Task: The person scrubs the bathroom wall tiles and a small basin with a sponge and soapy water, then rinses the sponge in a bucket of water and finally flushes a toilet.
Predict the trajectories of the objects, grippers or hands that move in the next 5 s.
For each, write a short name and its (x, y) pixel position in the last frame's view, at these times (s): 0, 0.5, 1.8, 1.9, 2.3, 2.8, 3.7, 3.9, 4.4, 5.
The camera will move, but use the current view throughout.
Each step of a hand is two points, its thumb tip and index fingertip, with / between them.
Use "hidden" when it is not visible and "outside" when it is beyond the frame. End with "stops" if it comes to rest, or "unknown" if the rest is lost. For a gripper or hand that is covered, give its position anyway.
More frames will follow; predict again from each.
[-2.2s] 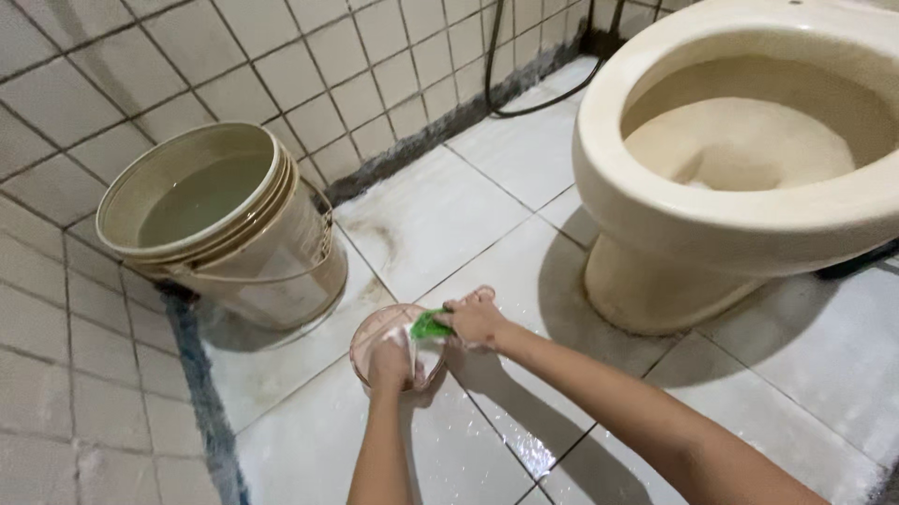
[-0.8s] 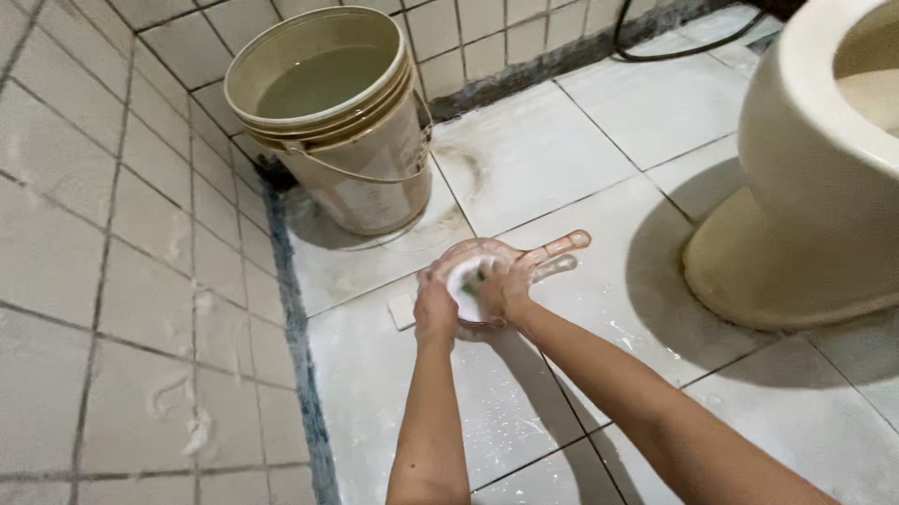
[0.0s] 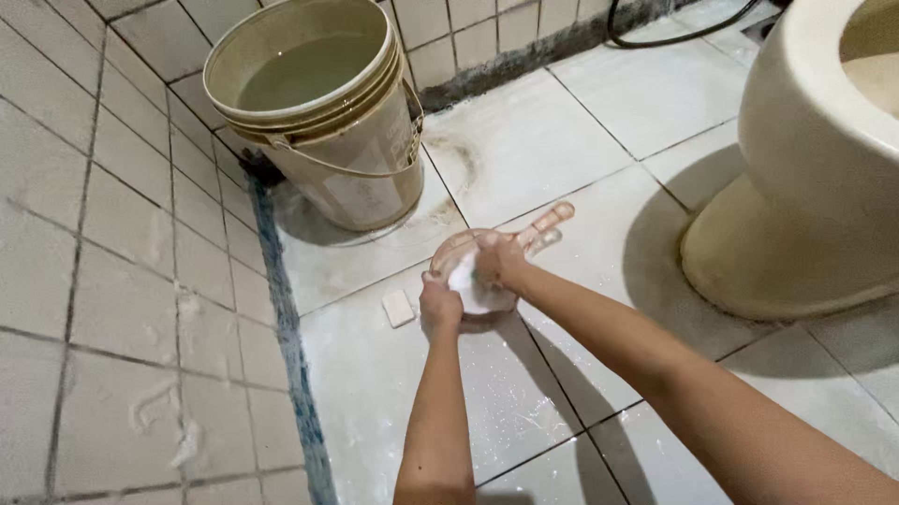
pink translucent water dipper: (475, 274) (482, 264) (498, 265) (503, 267) (497, 262) (504, 265) (505, 245) (508, 252) (515, 266) (522, 259)
green scrubbing sponge: (469, 283) (469, 278) (471, 234) (449, 254) (466, 228) (498, 270) (500, 243) (544, 236) (512, 260) (557, 247)
left hand: (449, 297)/(437, 280) (450, 286)/(430, 273) (453, 266)/(442, 264) (454, 268)/(443, 263) (451, 271)/(448, 264) (462, 267)/(456, 276) (480, 257)/(462, 233) (487, 245)/(487, 223) (510, 265)/(513, 247) (487, 276)/(488, 284)
right hand: (480, 302)/(467, 285) (471, 291)/(461, 282) (459, 262)/(450, 241) (457, 251)/(448, 226) (465, 244)/(465, 225) (499, 268)/(500, 264) (502, 264)/(497, 255) (509, 263)/(505, 251) (511, 266)/(498, 213) (517, 273)/(499, 249)

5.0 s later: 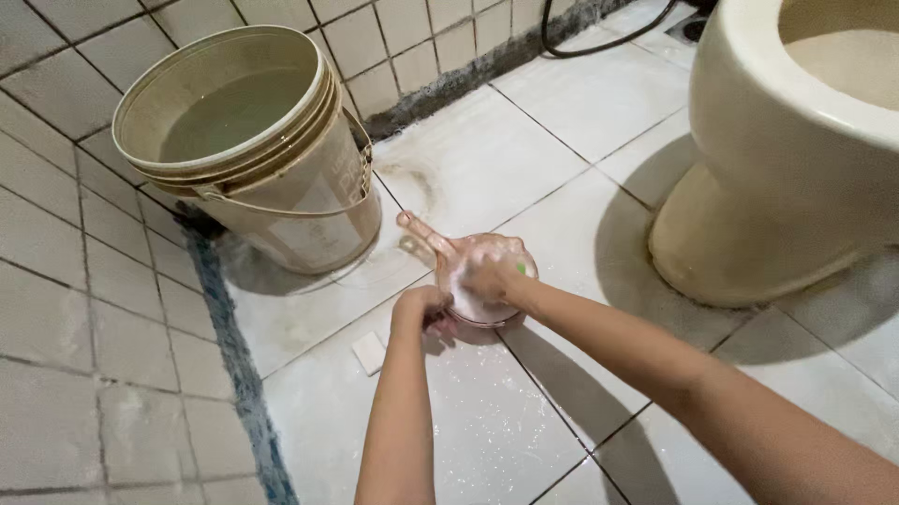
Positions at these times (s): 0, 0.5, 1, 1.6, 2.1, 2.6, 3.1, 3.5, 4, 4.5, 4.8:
pink translucent water dipper: (485, 279) (490, 281) (489, 257) (503, 255) (513, 256) (501, 262) (476, 260) (482, 264) (480, 257) (475, 262) (475, 264)
green scrubbing sponge: (517, 268) (489, 270) (444, 267) (443, 266) (495, 250) (489, 272) (515, 249) (517, 248) (519, 247) (511, 262) (512, 259)
left hand: (449, 307)/(451, 316) (442, 265)/(438, 259) (445, 320)/(445, 316) (475, 322)/(474, 318) (479, 313)/(463, 318) (477, 289)/(482, 304) (462, 293)/(469, 311) (457, 290)/(449, 293) (459, 282)/(462, 298) (454, 295)/(463, 320) (455, 295)/(462, 316)
right hand: (480, 300)/(458, 277) (488, 275)/(487, 263) (444, 283)/(433, 255) (455, 279)/(426, 267) (503, 265)/(485, 243) (487, 288)/(475, 278) (485, 276)/(491, 271) (505, 281)/(498, 278) (482, 275)/(474, 265) (479, 283)/(479, 273) (467, 295)/(465, 269)

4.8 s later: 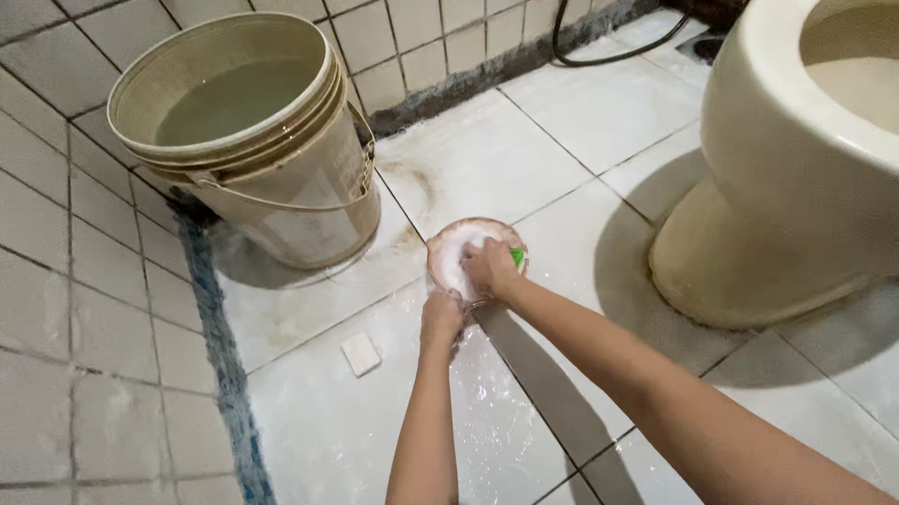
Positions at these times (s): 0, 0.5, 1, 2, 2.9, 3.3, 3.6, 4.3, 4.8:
pink translucent water dipper: (476, 260) (473, 257) (474, 255) (483, 256) (489, 243) (485, 233) (477, 227) (478, 228) (469, 239)
green scrubbing sponge: (514, 257) (490, 231) (457, 263) (490, 205) (487, 243) (464, 266) (481, 241) (486, 266) (494, 242)
left hand: (454, 290)/(460, 312) (455, 281)/(457, 303) (451, 283)/(457, 303) (458, 285)/(467, 300) (454, 292)/(464, 314) (432, 295)/(447, 301) (436, 289)/(450, 291) (471, 277)/(475, 283) (462, 271)/(470, 288)
right hand: (467, 291)/(465, 264) (499, 249)/(492, 226) (469, 283)/(448, 259) (486, 224)/(483, 206) (491, 250)/(478, 240) (472, 288)/(450, 257) (500, 274)/(466, 246) (485, 281)/(473, 258) (501, 248)/(504, 244)

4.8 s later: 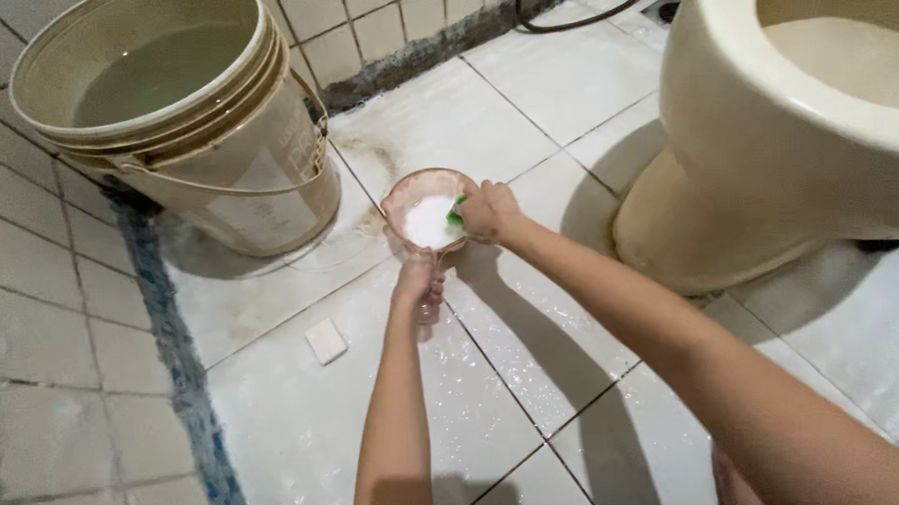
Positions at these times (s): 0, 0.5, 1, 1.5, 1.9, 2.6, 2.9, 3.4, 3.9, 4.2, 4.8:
pink translucent water dipper: (433, 213) (451, 221) (455, 219) (454, 220) (451, 219) (453, 223) (453, 221) stops
green scrubbing sponge: (458, 215) (456, 214) (487, 221) (486, 224) (437, 232) (440, 238) (454, 232) (479, 222) (505, 211) (449, 249) (501, 197)
left hand: (427, 246)/(436, 264) (431, 253)/(439, 282) (430, 250)/(439, 283) (432, 253)/(441, 286) (433, 250)/(445, 279) (429, 252)/(443, 278) (433, 252)/(443, 284) (431, 243)/(444, 277) stops
right hand: (466, 220)/(469, 216) (469, 236)/(467, 229) (451, 243)/(452, 241) (445, 248)/(455, 242) (440, 255)/(447, 248) (450, 252)/(456, 245) (446, 249)/(450, 244) (446, 248)/(450, 239) (461, 252)/(465, 239) (470, 244)/(476, 228) (463, 246)/(458, 230)

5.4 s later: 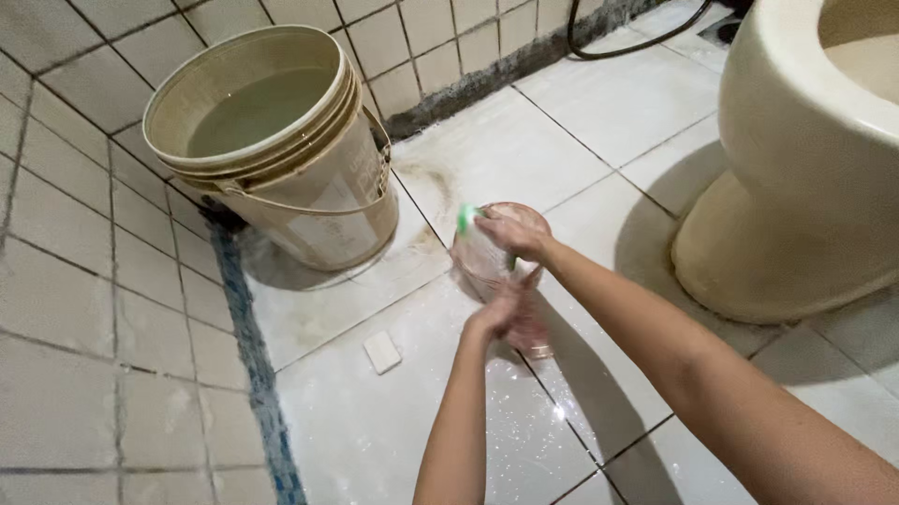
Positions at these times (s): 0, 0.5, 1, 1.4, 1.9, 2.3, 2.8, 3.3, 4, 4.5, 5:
pink translucent water dipper: (501, 250) (502, 261) (511, 258) (525, 272) (514, 265) (507, 259) (507, 262) (502, 268) (496, 274) (509, 282) (502, 290)
green scrubbing sponge: (468, 219) (488, 271) (499, 283) (521, 290) (498, 269) (533, 229) (567, 218) (563, 245) (496, 291) (523, 307) (527, 307)
left hand: (528, 282)/(544, 303) (458, 265)/(453, 275) (476, 276)/(491, 305) (482, 283)/(481, 308) (477, 279)/(478, 294) (476, 280)/(484, 300) (480, 275)/(458, 249) (543, 290)/(538, 295) (495, 308)/(491, 302) (498, 322)/(497, 317) (493, 328)/(481, 324)
right hand: (492, 250)/(478, 224) (506, 292)/(488, 285) (524, 290)/(498, 281) (540, 297)/(517, 293) (508, 290)/(498, 279) (535, 253)/(520, 222) (556, 230)/(574, 209) (548, 266)/(572, 233) (511, 286)/(514, 275) (528, 316)/(516, 306) (546, 300)/(526, 295)

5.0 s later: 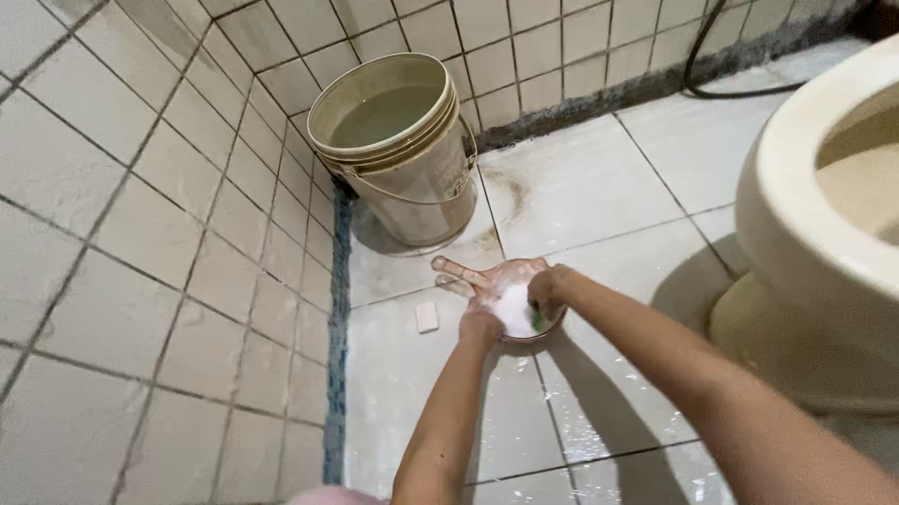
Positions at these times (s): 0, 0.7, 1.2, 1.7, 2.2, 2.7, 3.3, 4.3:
pink translucent water dipper: (521, 299) (525, 282) (520, 279) (519, 273) (518, 271) (532, 251) (526, 241) (557, 266)
green scrubbing sponge: (539, 318) (522, 302) (519, 286) (510, 286) (511, 282) (507, 284) (565, 239) hidden
left hand: (504, 326)/(498, 321) (536, 337)/(518, 330) (507, 322)/(503, 314) (488, 303)/(478, 294) (505, 314)/(503, 318) (501, 285)/(508, 297) (500, 292)/(508, 293) (529, 286)/(533, 314)
right hand: (554, 316)/(543, 309) (530, 302)/(515, 294) (531, 298)/(522, 297) (515, 299)/(511, 282) (519, 292)/(503, 282) (515, 309)/(491, 285) (562, 265)/(556, 244) (582, 286)/(580, 287)

